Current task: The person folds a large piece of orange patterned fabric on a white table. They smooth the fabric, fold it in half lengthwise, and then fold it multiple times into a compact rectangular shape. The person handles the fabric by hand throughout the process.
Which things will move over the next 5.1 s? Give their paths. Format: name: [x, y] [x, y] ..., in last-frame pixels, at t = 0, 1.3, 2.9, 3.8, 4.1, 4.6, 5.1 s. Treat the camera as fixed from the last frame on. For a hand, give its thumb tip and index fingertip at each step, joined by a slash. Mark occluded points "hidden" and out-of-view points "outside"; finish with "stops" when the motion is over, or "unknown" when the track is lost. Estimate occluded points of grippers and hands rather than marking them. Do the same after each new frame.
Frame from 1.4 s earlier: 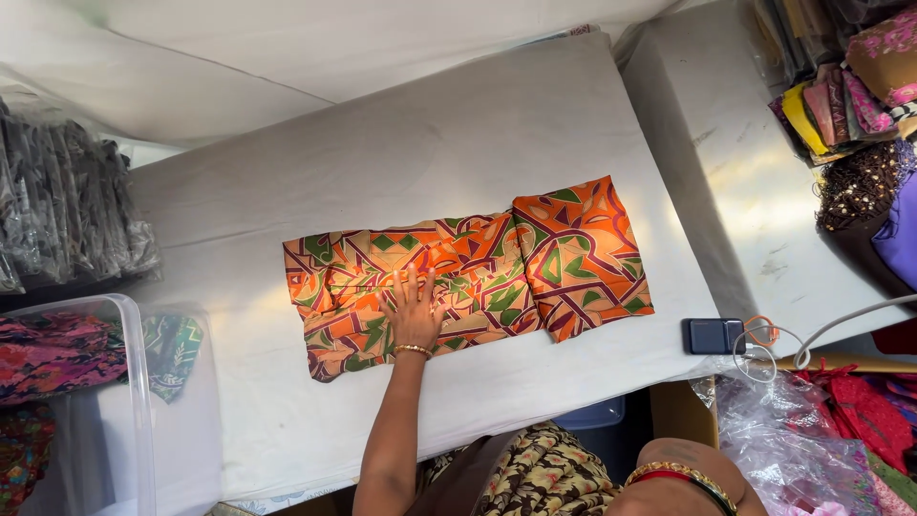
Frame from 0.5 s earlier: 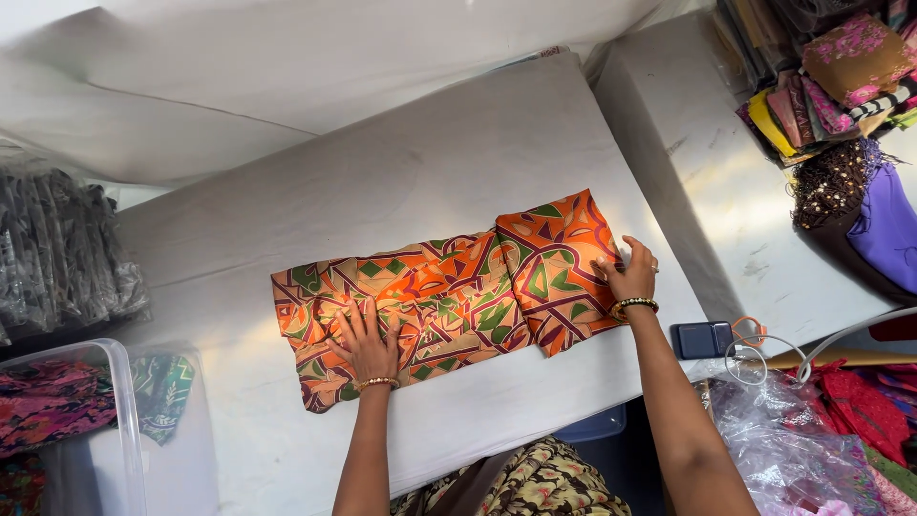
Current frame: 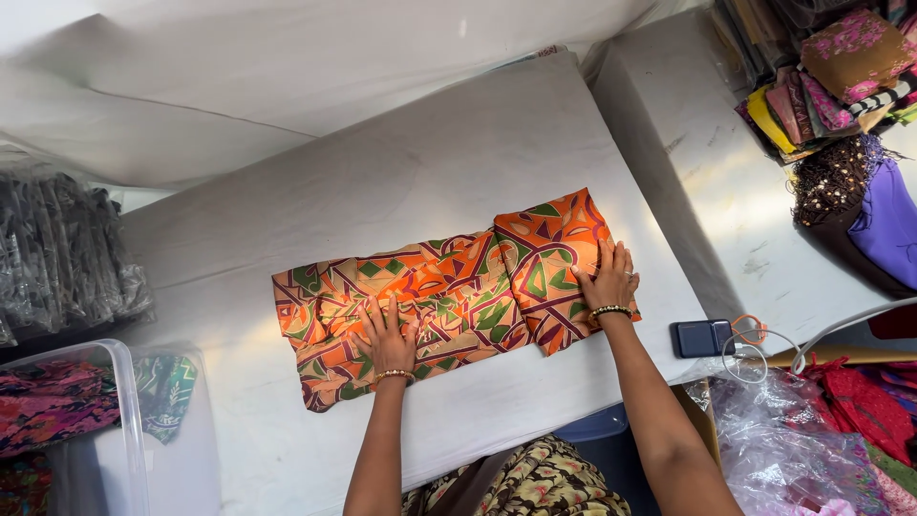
orange patterned fabric: [453, 301] [396, 326] [391, 327] [401, 318] [410, 315] [453, 292] [447, 301]
right hand: [570, 269]/[603, 240] [512, 333]/[515, 307] [743, 465]/[740, 460] [484, 306]/[497, 262] [522, 291]/[521, 257] [615, 256]/[628, 230] [586, 259]/[623, 234]

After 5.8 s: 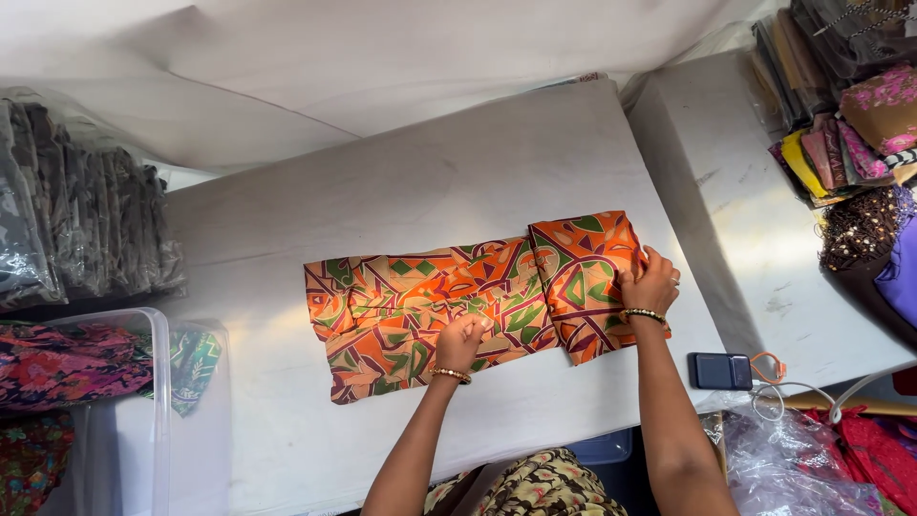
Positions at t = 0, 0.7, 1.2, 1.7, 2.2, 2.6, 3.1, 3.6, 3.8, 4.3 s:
orange patterned fabric: [484, 304] [485, 297] [485, 297] [481, 303] [474, 300] [468, 298] [435, 313] [415, 321] [411, 324] [391, 333]
left hand: [487, 329]/[483, 323] [326, 343]/[322, 324] [326, 328]/[328, 318] [370, 335]/[357, 320] [518, 290]/[495, 271] [502, 307]/[498, 270] [444, 305]/[460, 301] [416, 323]/[409, 312] [384, 339]/[376, 328] [332, 382]/[306, 377]
right hand: [621, 270]/[648, 248] [537, 303]/[542, 271] [548, 302]/[543, 272] [562, 299]/[566, 266] [526, 311]/[531, 282] [602, 284]/[642, 257] [494, 323]/[487, 286] [474, 325]/[490, 280] [444, 333]/[459, 286] [361, 322]/[355, 286]

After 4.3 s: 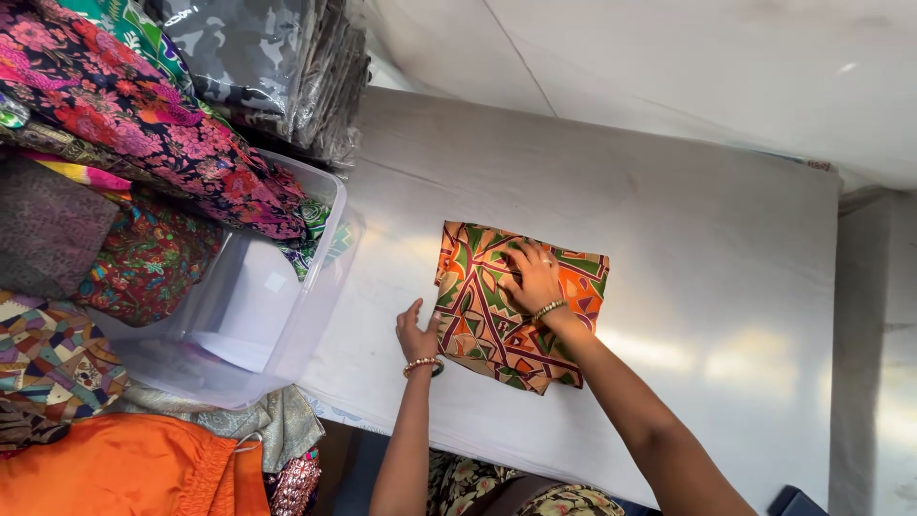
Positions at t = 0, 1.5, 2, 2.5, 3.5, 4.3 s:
orange patterned fabric: [519, 304] [551, 301] [551, 288] [542, 292] stops
left hand: [440, 315]/[421, 298] [505, 322]/[503, 314] [501, 243]/[491, 241] [490, 284]/[472, 268] [537, 346]/[496, 308] [520, 322]/[518, 316]
right hand: [499, 279]/[510, 246] [634, 338]/[627, 324] [592, 243]/[607, 227] [585, 297]/[601, 276] [553, 360]/[586, 312] [579, 350]/[582, 314]

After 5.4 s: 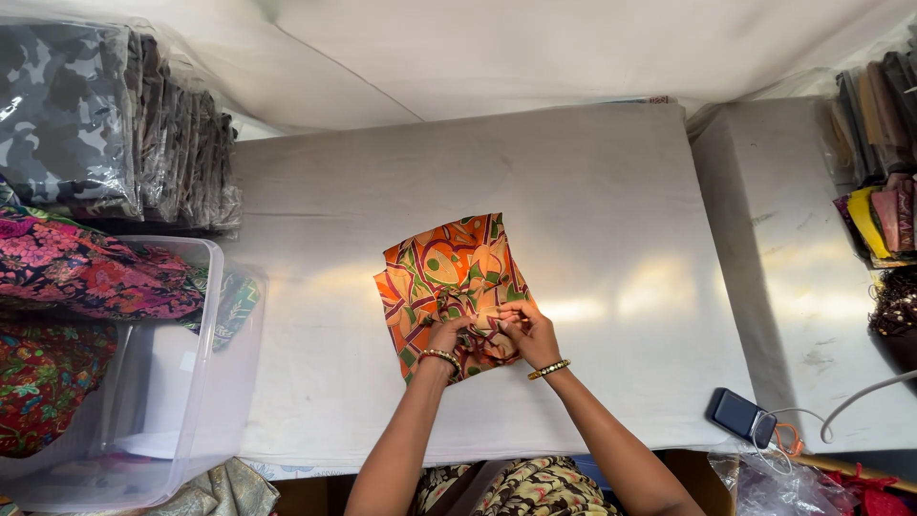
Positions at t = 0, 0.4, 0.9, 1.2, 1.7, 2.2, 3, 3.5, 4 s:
orange patterned fabric: [454, 297] [446, 293] [460, 289] [464, 271] [450, 257] [512, 257] [518, 290] [519, 295] [521, 301]
left hand: [470, 315]/[470, 316] [380, 227]/[385, 229] [321, 215]/[327, 209] [293, 247]/[314, 234] [319, 295]/[306, 302] [322, 284]/[307, 281] [315, 319]/[292, 311] [289, 298]/[273, 278] [303, 308]/[282, 285]
right hand: [502, 325]/[500, 314] [508, 337]/[533, 296] [581, 318]/[577, 290] [591, 250]/[608, 204] [546, 318]/[548, 296] [730, 267]/[735, 256] [686, 274]/[711, 257] [551, 286]/[550, 259] [561, 240]/[562, 219]

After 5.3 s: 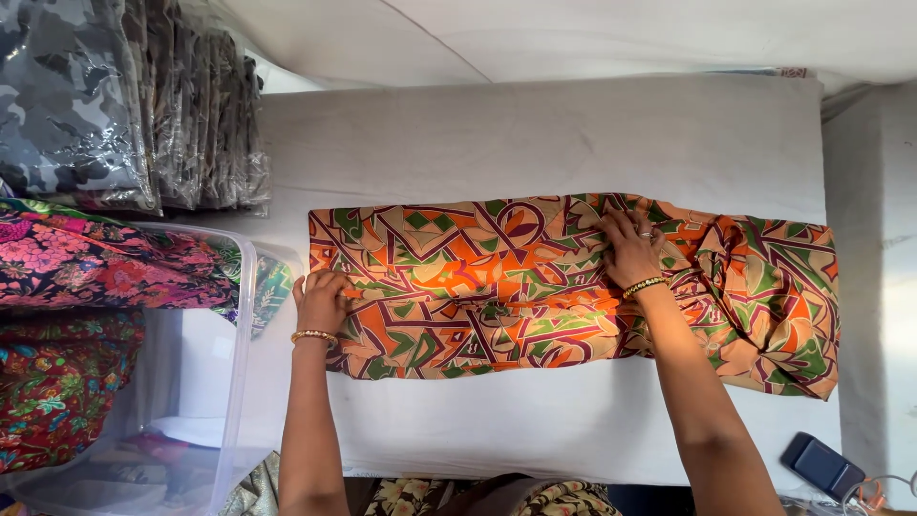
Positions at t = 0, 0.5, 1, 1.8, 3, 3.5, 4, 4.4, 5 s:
orange patterned fabric: [570, 287] [571, 284] [575, 286] [578, 287] [543, 298] [542, 300] [564, 294] [578, 297] [576, 298]
left hand: [345, 297]/[348, 288] [347, 268]/[318, 237] [323, 276]/[321, 254] [344, 271]/[322, 267] [319, 264]/[286, 264] [318, 272]/[291, 267] [326, 266]/[288, 260] [326, 338]/[302, 335] [347, 346]/[338, 353]
right hand: [606, 256]/[599, 221] [605, 250]/[611, 215] [665, 266]/[660, 253] [700, 231]/[703, 202] [814, 282]/[827, 293] [824, 277]/[825, 282] [873, 245]/[898, 245] [706, 336]/[712, 316] [656, 371]/[663, 358]

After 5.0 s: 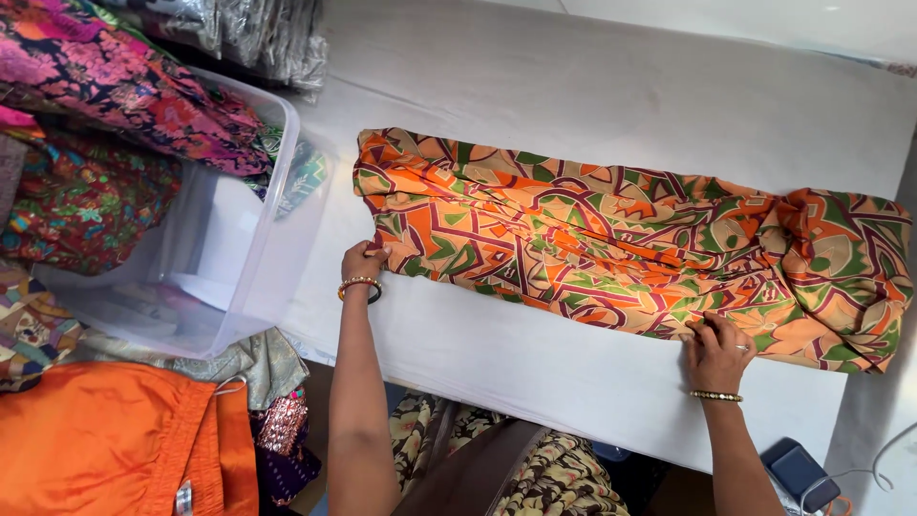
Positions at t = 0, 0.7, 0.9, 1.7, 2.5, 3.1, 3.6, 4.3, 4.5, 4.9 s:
orange patterned fabric: [623, 249] [626, 243] [624, 244] [616, 252] [620, 242] [609, 238] [619, 239] [607, 236] [594, 239] [595, 239]
left hand: [389, 249]/[379, 254] [377, 244]/[376, 243] [391, 239]/[386, 234] [498, 271]/[503, 268] [461, 214]/[470, 196] [409, 237]/[411, 233] [422, 250]/[413, 242] [379, 234]/[381, 232] [396, 255]/[388, 236] [384, 256]/[373, 234]
right hand: [683, 336]/[694, 324] [688, 320]/[699, 319] [683, 322]/[698, 314] [537, 293]/[534, 255] [537, 219]/[536, 216] [496, 246]/[494, 243] [539, 242]/[539, 228] [710, 303]/[730, 291] [713, 298]/[731, 285] [738, 303]/[743, 304]

